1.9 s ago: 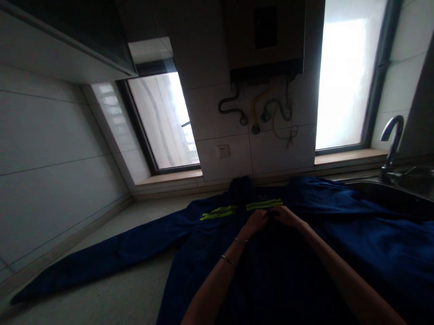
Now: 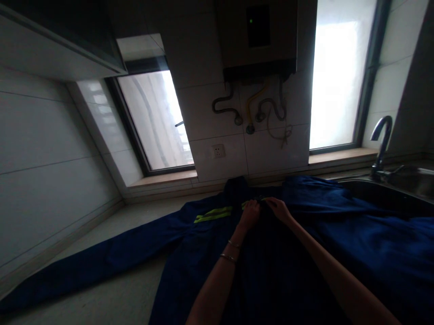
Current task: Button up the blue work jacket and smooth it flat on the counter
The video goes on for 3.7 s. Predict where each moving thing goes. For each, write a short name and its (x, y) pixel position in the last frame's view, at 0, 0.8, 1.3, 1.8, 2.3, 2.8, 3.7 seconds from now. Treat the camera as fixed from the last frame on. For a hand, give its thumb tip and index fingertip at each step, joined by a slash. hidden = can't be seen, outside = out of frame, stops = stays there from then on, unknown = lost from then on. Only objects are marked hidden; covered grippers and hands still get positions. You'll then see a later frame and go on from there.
left hand: (260, 209)/(261, 208) (259, 207)/(258, 209) (258, 208)/(259, 205) (258, 210)/(260, 207) (259, 212)/(261, 207) (219, 217)/(214, 209) (211, 233)/(208, 220)
right hand: (267, 202)/(263, 201) (267, 205)/(262, 203) (266, 209)/(263, 202) (266, 209)/(264, 205) (268, 209)/(265, 201) (251, 213)/(252, 204) (265, 206)/(264, 203)

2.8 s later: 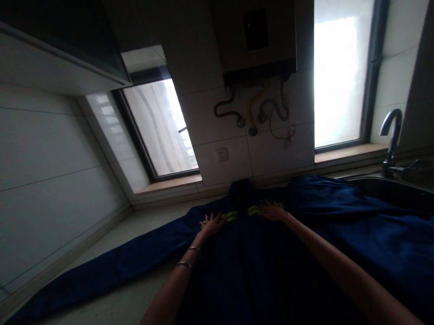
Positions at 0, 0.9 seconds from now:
blue work jacket with yellow reflective stripes: (247, 255) (253, 263)
left hand: (225, 221)/(221, 213) (219, 238)/(215, 225)
right hand: (259, 216)/(259, 206) (273, 209)/(271, 205)

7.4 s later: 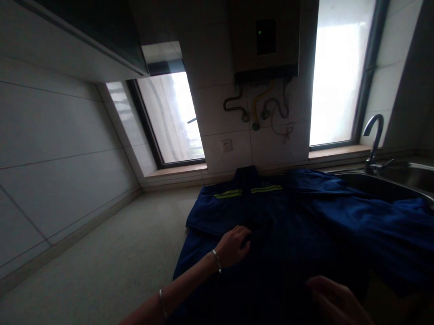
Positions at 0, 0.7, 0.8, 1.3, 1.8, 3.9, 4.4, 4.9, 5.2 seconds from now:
left hand: (248, 244)/(253, 236) (252, 238)/(255, 241) (252, 236)/(255, 238) (255, 233)/(258, 232) (256, 231)/(257, 231) unknown

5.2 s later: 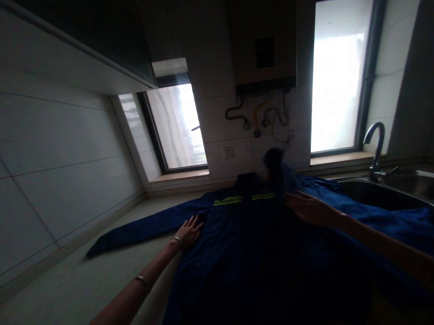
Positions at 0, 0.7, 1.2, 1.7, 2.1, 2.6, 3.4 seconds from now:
left hand: (198, 233)/(204, 224) (236, 238)/(247, 232) (238, 230)/(241, 232) (243, 229)/(245, 228) (253, 232)/(256, 232) (255, 234)/(260, 235) (255, 238)/(262, 239)
right hand: (300, 210)/(287, 205) (262, 244)/(259, 244) (251, 246)/(255, 244) (259, 247)/(258, 248) (263, 236)/(259, 236) (266, 236)/(261, 233) (267, 238)/(259, 237)

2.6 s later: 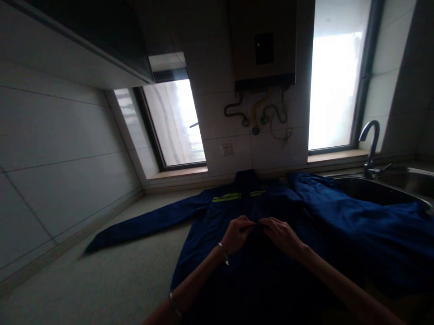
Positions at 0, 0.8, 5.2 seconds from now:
blue work jacket with yellow reflective stripes: (249, 242) (249, 242) (247, 225)

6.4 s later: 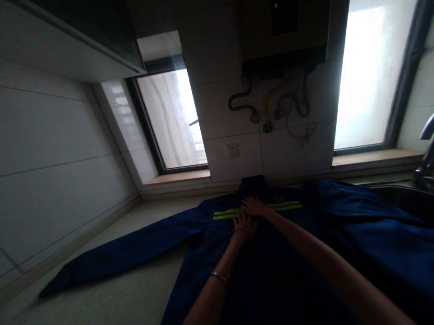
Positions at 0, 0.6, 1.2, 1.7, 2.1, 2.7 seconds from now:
blue work jacket with yellow reflective stripes: (258, 255) (255, 252) (254, 252) (255, 252) (255, 252) (259, 264)
left hand: (259, 222)/(250, 213) (257, 223)/(250, 214) (256, 228)/(251, 215) (257, 224)/(250, 213) (255, 223)/(253, 214) (241, 209)/(239, 201)

